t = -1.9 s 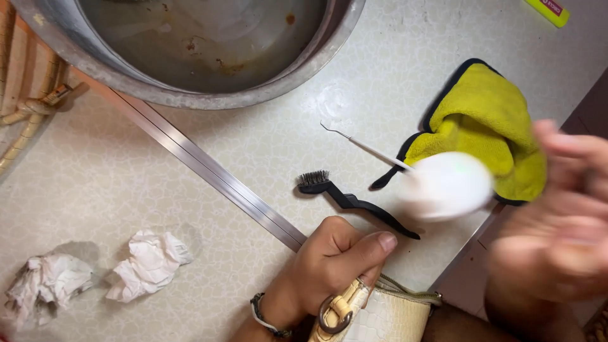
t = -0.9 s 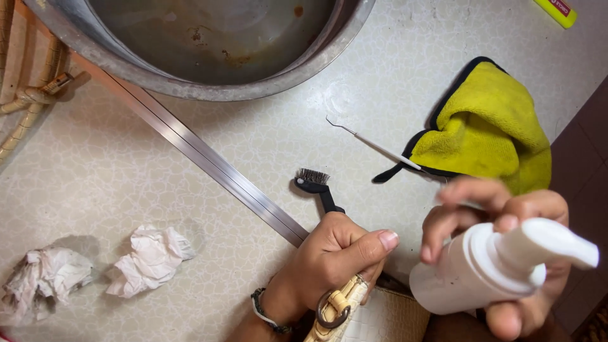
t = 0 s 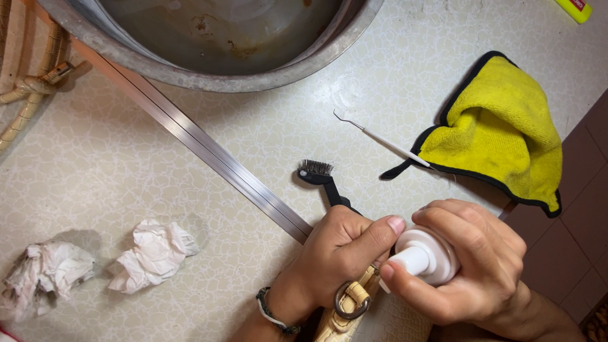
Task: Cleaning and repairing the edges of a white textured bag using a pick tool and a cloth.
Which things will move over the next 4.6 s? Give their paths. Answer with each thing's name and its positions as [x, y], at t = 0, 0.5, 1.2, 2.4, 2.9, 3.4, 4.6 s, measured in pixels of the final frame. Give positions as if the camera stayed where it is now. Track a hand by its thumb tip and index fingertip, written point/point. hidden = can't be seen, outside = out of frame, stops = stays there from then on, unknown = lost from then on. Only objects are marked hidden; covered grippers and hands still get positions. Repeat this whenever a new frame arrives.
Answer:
white pump bottle: [425, 256] [424, 253] [505, 48] [449, 45] stops
yellow cloth with black trim: [496, 130] [496, 130] [496, 130] [560, 151] hidden hidden [437, 192]
metal pick tool with white handle: [395, 147] [395, 147] [395, 147] [395, 147] [386, 156] [374, 167] [374, 167]
white textured bag: [366, 314] [367, 315] [396, 318] [407, 327] [393, 318] [389, 318] [364, 317]
left hand: [401, 222]/[356, 270] [397, 215]/[362, 267] [390, 213]/[372, 279] [396, 222]/[365, 285] [395, 223]/[365, 284] [396, 216]/[365, 280] [410, 234]/[354, 271]
right hand: [382, 255]/[391, 263] [381, 252]/[417, 223] [508, 66]/outside outside unknown

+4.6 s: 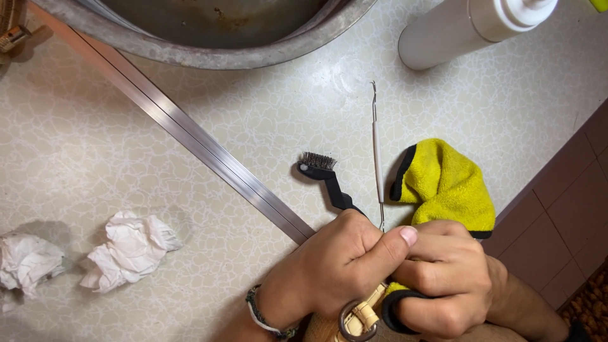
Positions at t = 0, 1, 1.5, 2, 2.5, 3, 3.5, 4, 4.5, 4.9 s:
yellow cloth with black trim: [444, 190] [446, 188] [444, 187] [447, 187] [436, 189] stops
white textured bag: [359, 321] [355, 317] [356, 315] [359, 316] [361, 313] [364, 316] [366, 314] stops
right hand: [423, 324]/[406, 308] [417, 317]/[395, 299] [416, 315]/[396, 294] [435, 323]/[408, 293] [408, 305]/[410, 305] [408, 293]/[401, 307] [429, 304]/[410, 306] [420, 292]/[409, 305] [430, 303]/[414, 303] [427, 301]/[412, 305]

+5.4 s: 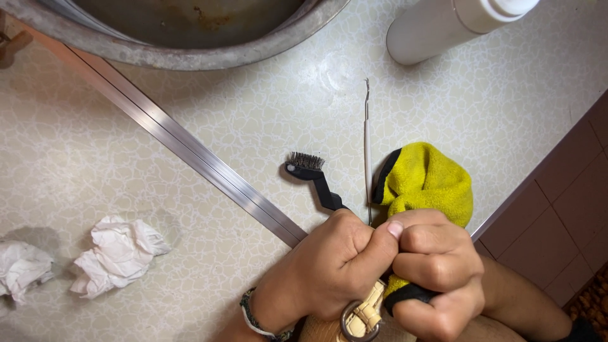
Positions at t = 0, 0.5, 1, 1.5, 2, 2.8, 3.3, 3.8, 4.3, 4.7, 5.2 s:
yellow cloth with black trim: [426, 186] [431, 190] [433, 185] [438, 201] [437, 200] [435, 199] [436, 200] stops
left hand: [397, 231]/[344, 271] [397, 230]/[345, 270] [396, 230]/[351, 277] [397, 220]/[371, 284] [399, 220]/[360, 279] [403, 220]/[351, 266] [402, 220]/[350, 265] [401, 218]/[366, 279] stops
right hand: [405, 295]/[403, 308] [412, 297]/[402, 308] [416, 280]/[409, 295] [413, 325]/[402, 297] [401, 313]/[397, 298] [398, 298]/[406, 290] [400, 318]/[398, 302] [396, 320]/[394, 304] [396, 296]/[402, 290] [399, 300]/[405, 288] [394, 307]/[401, 296]

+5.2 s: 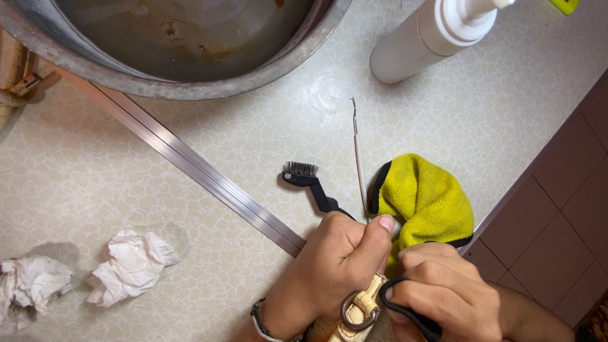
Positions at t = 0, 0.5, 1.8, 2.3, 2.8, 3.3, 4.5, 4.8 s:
yellow cloth with black trim: [423, 202] [423, 204] [426, 195] [424, 194] [425, 196] [426, 196] [428, 193] [430, 189]
left hand: [392, 219]/[357, 277] [391, 218]/[364, 280] [389, 221]/[347, 270] [388, 219]/[346, 267] [390, 221]/[369, 281] [389, 221]/[346, 267] stops
right hand: [383, 302]/[391, 293] [388, 312]/[388, 302] [418, 320]/[390, 295] [418, 309]/[388, 289] [457, 329]/[404, 291] [400, 291]/[393, 296] [414, 288]/[400, 293] [405, 279]/[403, 291]

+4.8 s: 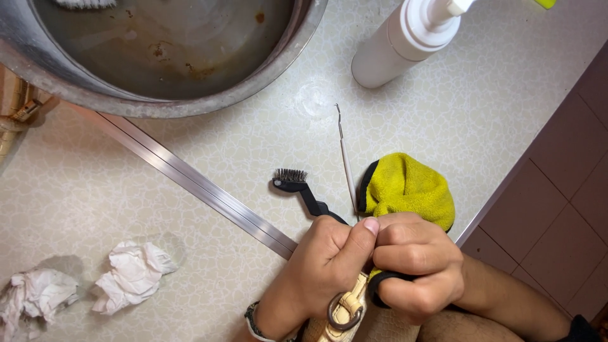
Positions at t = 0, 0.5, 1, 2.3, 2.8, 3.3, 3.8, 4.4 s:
yellow cloth with black trim: [407, 192] [408, 195] [408, 191] [411, 196] [410, 196] [416, 204] stops
white textured bag: [352, 314] [354, 316] [357, 318] [352, 314] [354, 316] [369, 318] [374, 319] [374, 319]
left hand: [375, 224]/[336, 268] [375, 223]/[336, 269] [372, 222]/[341, 273] [375, 223]/[361, 282] [378, 222]/[353, 278] [388, 229]/[355, 283] stops
right hand: [384, 279]/[387, 291] [383, 286]/[380, 297] [407, 281]/[384, 268] [408, 325]/[388, 295] [390, 299]/[401, 299] [409, 293]/[389, 281] [402, 292]/[397, 289] [394, 288]/[393, 292]

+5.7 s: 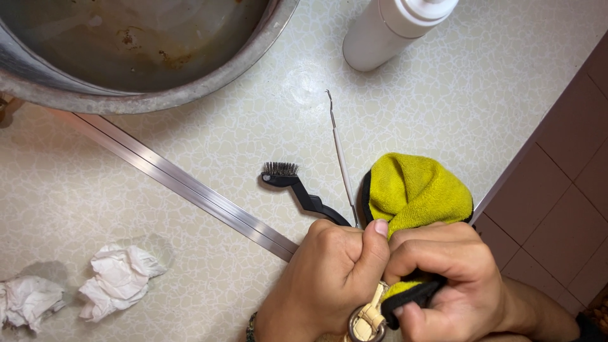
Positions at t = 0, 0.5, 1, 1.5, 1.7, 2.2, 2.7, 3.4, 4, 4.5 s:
yellow cloth with black trim: [417, 195] [418, 193] [419, 192] [420, 195] [420, 193] [421, 194] [424, 192] [425, 200] [419, 202] [421, 212]
left hand: [384, 226]/[350, 280] [382, 225]/[369, 283] [384, 225]/[360, 281] [381, 223]/[362, 279] [381, 222]/[363, 278] [382, 223]/[362, 280] [379, 222]/[349, 275] [375, 218]/[337, 267] [385, 228]/[357, 281] [392, 233]/[365, 286]
right hand: [395, 296]/[397, 289] [394, 294]/[393, 289] [401, 294]/[400, 284] [404, 291]/[398, 283] [402, 289]/[396, 282] [405, 288]/[396, 282] [401, 281]/[391, 286] [446, 306]/[424, 327] [387, 297]/[404, 281] [409, 296]/[394, 296]

